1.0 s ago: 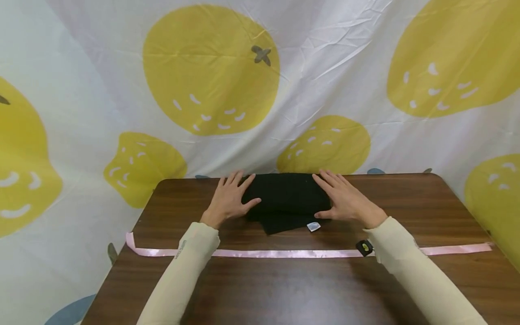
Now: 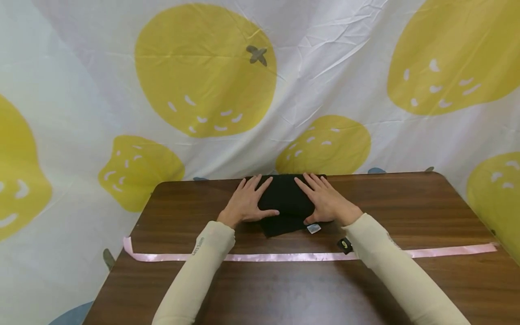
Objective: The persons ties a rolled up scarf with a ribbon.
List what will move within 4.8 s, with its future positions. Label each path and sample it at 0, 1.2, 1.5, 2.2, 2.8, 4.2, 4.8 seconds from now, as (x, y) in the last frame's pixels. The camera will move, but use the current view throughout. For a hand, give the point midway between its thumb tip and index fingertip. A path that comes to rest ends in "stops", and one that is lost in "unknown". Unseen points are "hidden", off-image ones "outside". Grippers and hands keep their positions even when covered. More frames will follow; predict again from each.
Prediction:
left hand: (277, 193) (274, 196) (275, 196) (274, 193) (271, 191) (264, 190) (273, 193)
right hand: (301, 198) (307, 198) (307, 196) (307, 194) (304, 197) (290, 213) (289, 224)

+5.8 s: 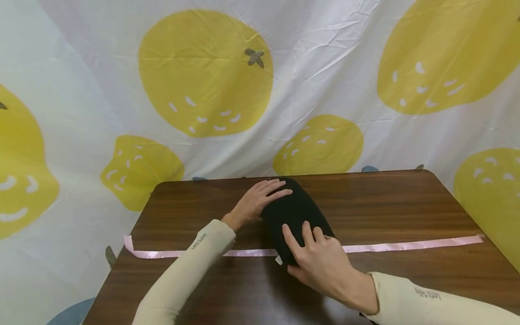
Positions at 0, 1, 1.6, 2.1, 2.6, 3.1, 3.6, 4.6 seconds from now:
rolled black scarf: (297, 225) (302, 242) (298, 244) (295, 246) stops
left hand: (285, 201) (292, 216) (292, 215) (288, 214) (287, 219) (283, 220) (276, 216) (256, 210)
right hand: (287, 242) (286, 263) (282, 266) (277, 268) (275, 270) (272, 267) (277, 256) (305, 218)

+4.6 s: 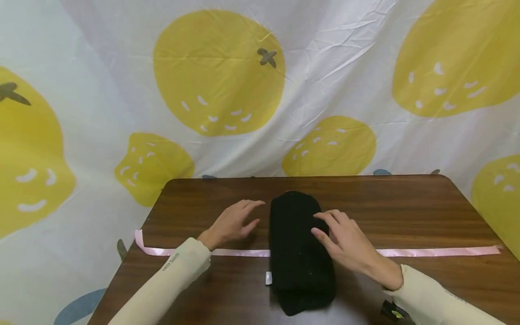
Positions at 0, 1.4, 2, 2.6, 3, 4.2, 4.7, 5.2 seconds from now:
left hand: (264, 210) (262, 241) (262, 243) (259, 243) (260, 241) (259, 235) (256, 236) (256, 232)
right hand: (313, 220) (330, 243) (332, 244) (335, 246) (334, 242) (335, 236) (340, 240) (345, 242)

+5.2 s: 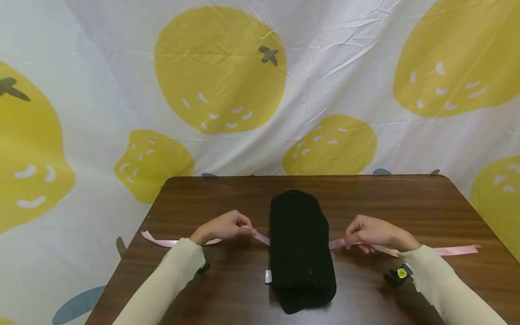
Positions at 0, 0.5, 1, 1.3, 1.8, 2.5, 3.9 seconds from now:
pink satin ribbon: (301, 246) (301, 245) (301, 244) (301, 244) (300, 242) (300, 239) (299, 228)
left hand: (256, 230) (257, 226) (258, 223) (259, 221) (261, 216) (266, 210) (285, 205)
right hand: (345, 241) (348, 243) (343, 235) (341, 231) (338, 228) (330, 223) (312, 213)

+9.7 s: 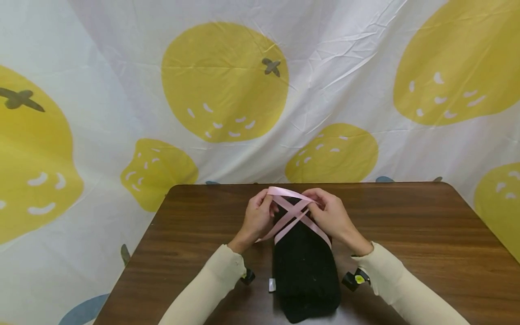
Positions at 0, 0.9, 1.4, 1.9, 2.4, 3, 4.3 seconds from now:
pink satin ribbon: (298, 216) (299, 219) (300, 221) (301, 223) stops
left hand: (278, 194) (268, 193) (258, 194) (248, 195) (241, 196) (234, 201) (234, 214)
right hand: (305, 197) (317, 192) (329, 187) (348, 184) (367, 188) (383, 194) (387, 213)

